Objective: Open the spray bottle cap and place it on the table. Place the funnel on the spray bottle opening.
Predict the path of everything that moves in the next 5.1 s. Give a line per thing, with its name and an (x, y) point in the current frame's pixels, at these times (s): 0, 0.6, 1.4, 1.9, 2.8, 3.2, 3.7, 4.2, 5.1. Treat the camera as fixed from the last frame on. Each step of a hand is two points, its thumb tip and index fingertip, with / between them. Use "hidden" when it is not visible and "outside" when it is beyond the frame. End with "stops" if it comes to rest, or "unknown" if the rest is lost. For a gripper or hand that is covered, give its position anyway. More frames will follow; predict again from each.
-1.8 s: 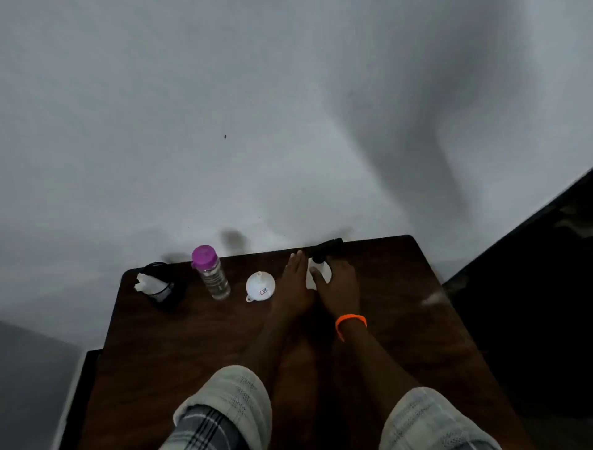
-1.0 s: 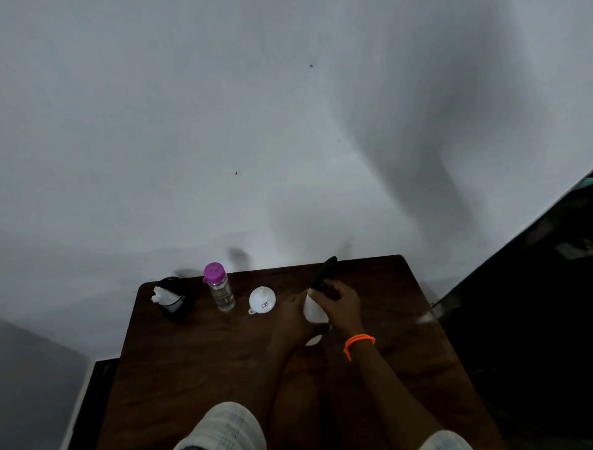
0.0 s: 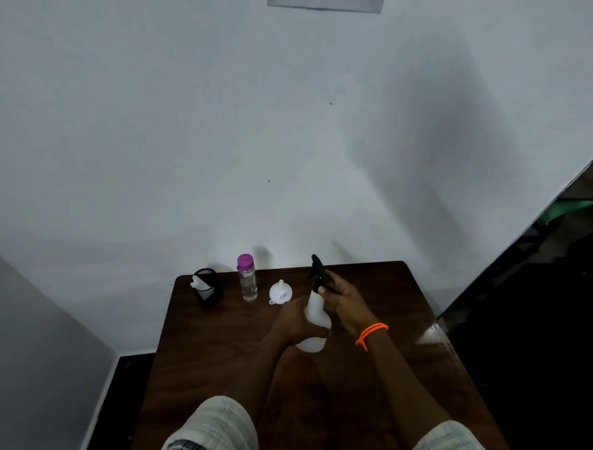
white plastic spray bottle body: (316, 325) (309, 329) (294, 332) (288, 324) (288, 348) (290, 356) stops
black spray nozzle with tube: (320, 273) (313, 272) (341, 236) (388, 252) (326, 329) (321, 341) (318, 338) (320, 340) (323, 342)
left hand: (329, 332)/(318, 309) (325, 341)/(309, 318) (312, 343)/(291, 319) (303, 335)/(283, 315) (295, 361)/(280, 332) (299, 369)/(285, 335) (265, 346)/(257, 326) (285, 298)/(274, 294) (278, 300)/(278, 290)
right hand: (319, 292)/(317, 275) (314, 293)/(312, 279) (337, 256)/(341, 250) (374, 260)/(375, 252) (324, 338)/(330, 336) (315, 347)/(328, 347) (317, 324)/(335, 334) (291, 302)/(291, 292) (300, 300)/(299, 284)

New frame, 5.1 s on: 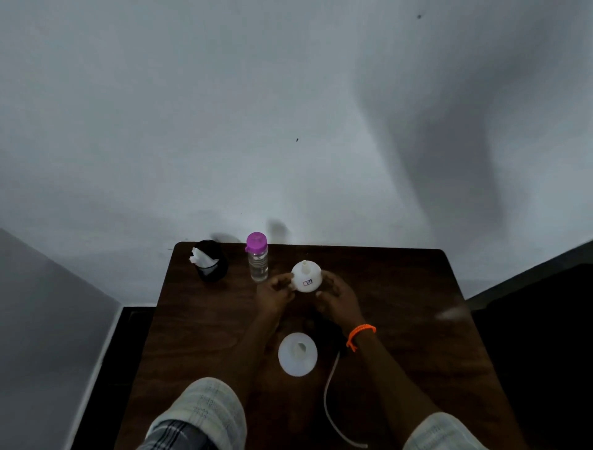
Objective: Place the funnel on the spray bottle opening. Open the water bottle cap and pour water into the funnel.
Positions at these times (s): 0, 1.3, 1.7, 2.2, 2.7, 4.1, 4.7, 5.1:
white plastic funnel: (306, 276) (306, 324) (306, 335) (303, 344) stops
clear water bottle: (258, 265) (258, 265) (258, 265) (258, 265) hidden (275, 257) (315, 251) (330, 267)
purple bottle cap: (257, 242) (257, 242) (257, 242) (257, 242) (257, 242) (264, 219) (304, 191) (337, 202)
left hand: (293, 291)/(294, 278) (282, 330)/(281, 312) (284, 343)/(281, 323) (282, 355)/(279, 335) (272, 336)/(267, 323) (280, 236)/(266, 233) (294, 199)/(298, 183) (333, 206)/(348, 184)
right hand: (320, 296)/(320, 274) (326, 331)/(326, 317) (326, 341)/(327, 327) (322, 353)/(324, 337) (320, 322)/(324, 316) (269, 267)/(274, 245) (303, 259)/(305, 232) (328, 283)/(324, 252)

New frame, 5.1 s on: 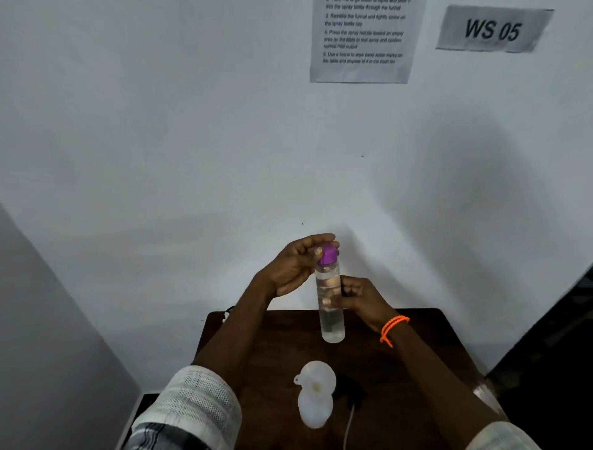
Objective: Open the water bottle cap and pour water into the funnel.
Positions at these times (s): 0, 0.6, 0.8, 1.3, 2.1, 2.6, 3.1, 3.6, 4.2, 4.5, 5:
clear water bottle: (330, 302) (343, 305) (342, 305) (340, 305) (339, 302) (336, 301) (334, 297) (334, 296) (339, 301) (349, 318) (358, 359)
purple bottle cap: (327, 253) (339, 255) (333, 254) (331, 254) (333, 254) (331, 256) (327, 252) (323, 252) (297, 295) (286, 313) (274, 362)
left hand: (324, 253)/(332, 242) (334, 259)/(331, 239) (343, 259)/(328, 235) (337, 258)/(328, 238) (336, 261)/(327, 234) (331, 260)/(332, 239) (332, 262)/(335, 243) (345, 255)/(329, 247) (306, 245)/(305, 250) (285, 298)/(292, 315) (299, 362)/(290, 376)
right hand: (326, 303)/(322, 284) (334, 303)/(334, 284) (333, 304)/(333, 285) (332, 303)/(332, 284) (332, 302)/(332, 283) (329, 303)/(330, 283) (327, 301)/(328, 282) (327, 303)/(328, 285) (333, 314)/(336, 293) (344, 331)/(348, 316) (358, 377)/(355, 351)

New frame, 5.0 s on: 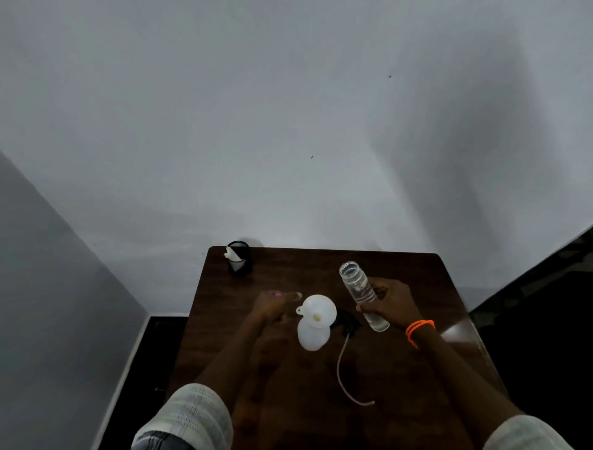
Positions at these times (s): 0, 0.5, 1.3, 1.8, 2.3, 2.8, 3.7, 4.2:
clear water bottle: (363, 296) (360, 316) (361, 314) (363, 313) (363, 311) (364, 310) (366, 305) (368, 303)
purple bottle cap: (278, 295) (282, 312) stops
left hand: (303, 296)/(293, 308) (300, 314)/(297, 318) stops
right hand: (360, 312)/(358, 289) (356, 330)/(355, 308) (356, 327)/(361, 313) (356, 324)/(361, 309) (357, 322)/(361, 305) (358, 321)/(360, 299) (365, 320)/(362, 291) (366, 317)/(362, 290)

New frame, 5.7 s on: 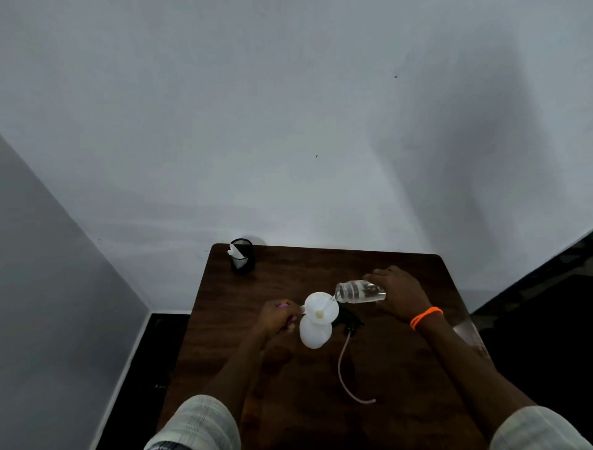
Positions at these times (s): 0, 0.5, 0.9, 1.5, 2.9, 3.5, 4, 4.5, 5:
left hand: (302, 313)/(300, 316) (303, 312)/(300, 316) (300, 315)/(297, 319) (301, 314)/(300, 318) (301, 313)/(300, 317) (301, 314)/(299, 318) (300, 313)/(297, 319) (300, 313)/(297, 318) (285, 300)/(292, 311)

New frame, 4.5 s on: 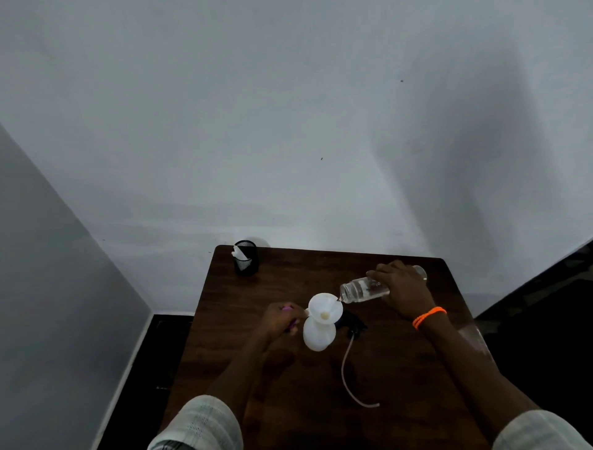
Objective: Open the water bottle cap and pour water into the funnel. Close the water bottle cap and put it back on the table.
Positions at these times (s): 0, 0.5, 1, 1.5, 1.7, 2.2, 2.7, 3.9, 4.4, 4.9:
clear water bottle: (379, 286) (376, 288) (369, 297) (358, 271) (358, 270) (360, 270) (360, 270) (353, 261) (348, 257) (344, 254)
purple bottle cap: (288, 314) (286, 315) (288, 291) (334, 239) (340, 227) (352, 220) (354, 219) (351, 217) (351, 213) (349, 207)
left hand: (304, 315)/(302, 319) (290, 302)/(297, 313) (300, 289)/(291, 296) (346, 246)/(335, 232) (354, 235)/(341, 220) (357, 229)/(346, 211) (365, 216)/(355, 211) (356, 210)/(359, 214) (338, 198)/(353, 211) (334, 198)/(346, 209)
right hand: (386, 304)/(371, 279) (380, 300)/(368, 281) (363, 307)/(363, 287) (354, 287)/(358, 258) (350, 277)/(357, 252) (352, 272)/(355, 259) (352, 269)/(355, 255) (347, 265)/(350, 249) (342, 261)/(345, 241) (340, 256)/(342, 237)

